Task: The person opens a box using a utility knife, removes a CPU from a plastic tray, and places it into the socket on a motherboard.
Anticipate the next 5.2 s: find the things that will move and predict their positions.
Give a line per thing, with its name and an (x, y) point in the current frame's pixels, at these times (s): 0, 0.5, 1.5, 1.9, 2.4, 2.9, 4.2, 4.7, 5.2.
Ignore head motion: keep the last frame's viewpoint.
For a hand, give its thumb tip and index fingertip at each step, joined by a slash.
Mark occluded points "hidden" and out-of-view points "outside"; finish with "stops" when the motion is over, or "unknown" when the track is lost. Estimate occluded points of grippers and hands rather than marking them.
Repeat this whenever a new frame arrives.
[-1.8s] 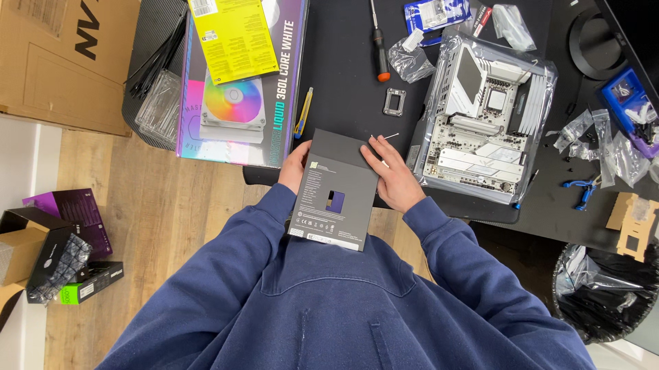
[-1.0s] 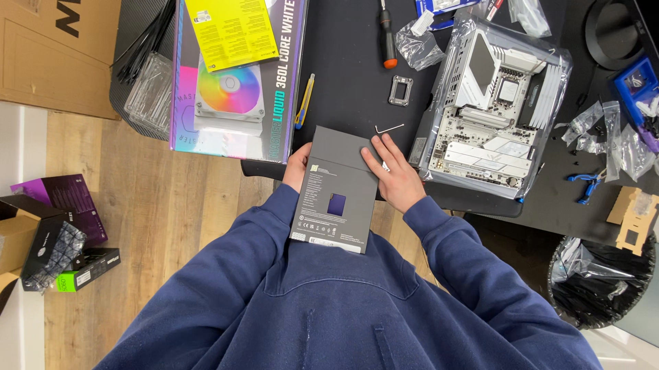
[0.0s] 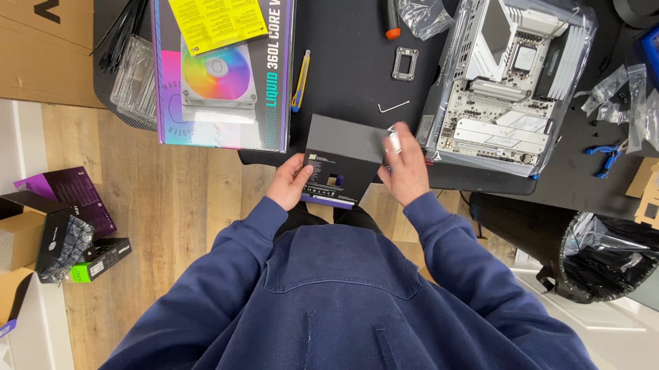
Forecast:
dark gray CPU box: (342, 162) (338, 170) (336, 157) (345, 139) (342, 135) (349, 175) hidden outside outside
left hand: (312, 168)/(318, 161) (307, 169)/(313, 162) (309, 163)/(302, 144) (321, 159)/(299, 128) (323, 158)/(302, 124) (324, 176)/(315, 151) unknown
right hand: (382, 163)/(378, 143) (344, 211)/(341, 212) (365, 175)/(363, 160) (382, 176)/(400, 150) (365, 167)/(385, 130) (380, 183)/(382, 147) (400, 212)/(382, 207) unknown

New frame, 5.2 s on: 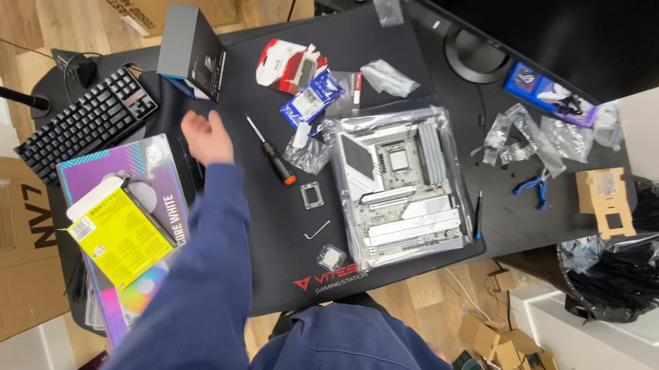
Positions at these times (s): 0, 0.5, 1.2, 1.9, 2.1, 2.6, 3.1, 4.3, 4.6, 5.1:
clear plastic clamshell CPU tray: (331, 257) (331, 257) (330, 257) (313, 256) (315, 257) (311, 259) stops
left hand: (222, 117)/(188, 120) (298, 308)/(303, 315) (342, 274)/(336, 264) (330, 268)/(323, 258) (327, 268)/(322, 258) (320, 274)/(318, 260) (317, 277)/(316, 265) (319, 277)/(314, 263) (317, 279)/(315, 263) (311, 273)/(313, 265)

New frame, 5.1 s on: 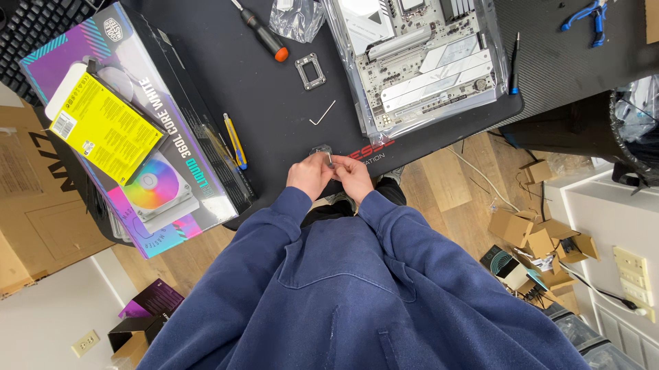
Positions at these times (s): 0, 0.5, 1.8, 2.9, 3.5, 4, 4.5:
clear plastic clamshell CPU tray: (322, 157) (321, 164) (306, 166) (296, 167) (297, 162) (310, 131) (340, 67)
silver square CPU: hidden (325, 164) (333, 163) (316, 162) (315, 161) (317, 150) (328, 137)
left hand: (323, 167)/(324, 159) (296, 161)/(301, 159) (275, 154)/(278, 164) (287, 175)/(287, 175) (283, 170)/(278, 170) (303, 164)/(299, 162) (355, 153)/(354, 155)
right hand: (334, 164)/(328, 155) (341, 151)/(334, 156) (352, 146)/(345, 151) (325, 145)/(325, 149) (344, 159)/(347, 165) outside outside

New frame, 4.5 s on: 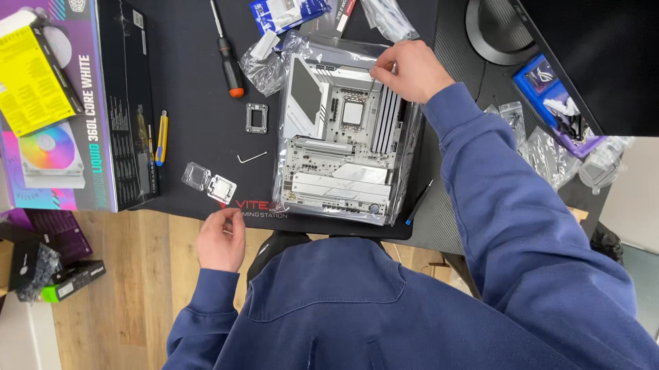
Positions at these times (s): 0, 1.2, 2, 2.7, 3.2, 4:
metal socket retention bracket with cover: (352, 112) (351, 115) (351, 118) (352, 115) (320, 114) (224, 120)
left hand: (236, 214)/(238, 213) (352, 113)/(353, 87) (354, 117)/(347, 108) (354, 114)/(346, 105) (325, 115)/(319, 100) (214, 124)/(204, 118)
right hand: (372, 69)/(376, 71) (371, 82)/(375, 85) (373, 87)/(378, 90) (376, 80)/(379, 83) (350, 83)/(357, 89) (417, 242)/(394, 246)

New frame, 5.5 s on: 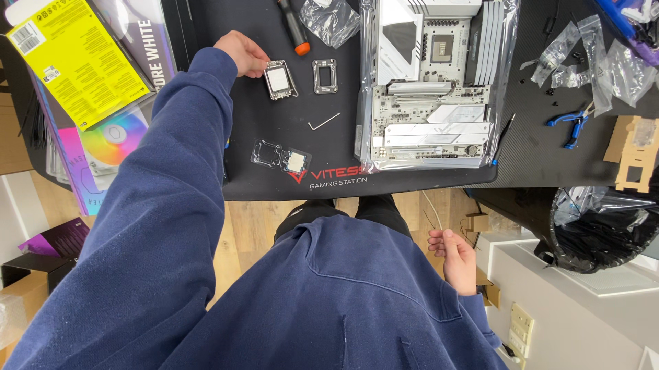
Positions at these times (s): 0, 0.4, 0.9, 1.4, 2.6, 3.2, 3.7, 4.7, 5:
metal socket retention bracket with cover: (278, 79) (277, 79) (279, 82) (277, 84) (278, 86) (276, 90) (272, 94) stops
left hand: (266, 66)/(269, 65) (263, 60)/(270, 62) (264, 64)/(271, 63) (265, 64)/(269, 65) (266, 73)/(269, 73) (261, 81)/(262, 76) (255, 80)/(260, 77) (299, 170)/(285, 162) (301, 163)/(283, 164)
right hand: (447, 231)/(430, 235) (440, 232)/(425, 235) (430, 235)/(419, 237) (423, 237)/(415, 239) (420, 239)/(414, 241) (420, 239)/(413, 241) (417, 240)/(410, 243) (426, 230)/(420, 231) (452, 221)/(443, 225)

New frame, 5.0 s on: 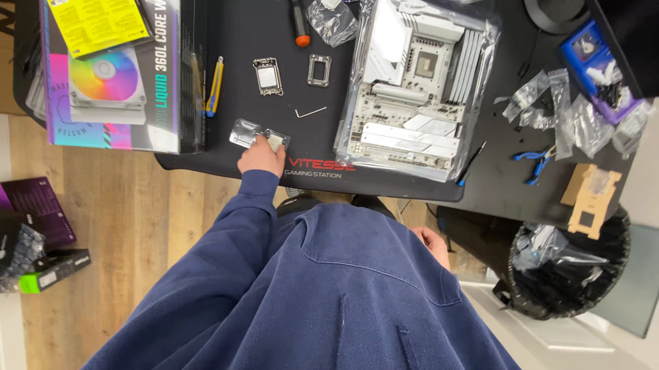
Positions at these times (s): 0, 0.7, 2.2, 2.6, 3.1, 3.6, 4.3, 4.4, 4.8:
silver square CPU: (275, 142) (279, 143) (379, 115) (394, 95) (393, 88) (390, 90) (398, 88) (404, 84) (428, 61)
left hand: (282, 149)/(264, 146) (287, 149)/(263, 148) (395, 121)/(375, 112) (408, 96)/(390, 86) (406, 90)/(389, 77) (401, 94)/(386, 79) (411, 89)/(395, 81) (416, 85)/(400, 78) (440, 61)/(423, 58)
right hand: (414, 227)/(405, 231) (464, 204)/(456, 207) (492, 103)/(485, 103) (482, 96)/(478, 96) (482, 91)/(481, 91) (482, 85)/(482, 83) (499, 38)/(495, 34) stops

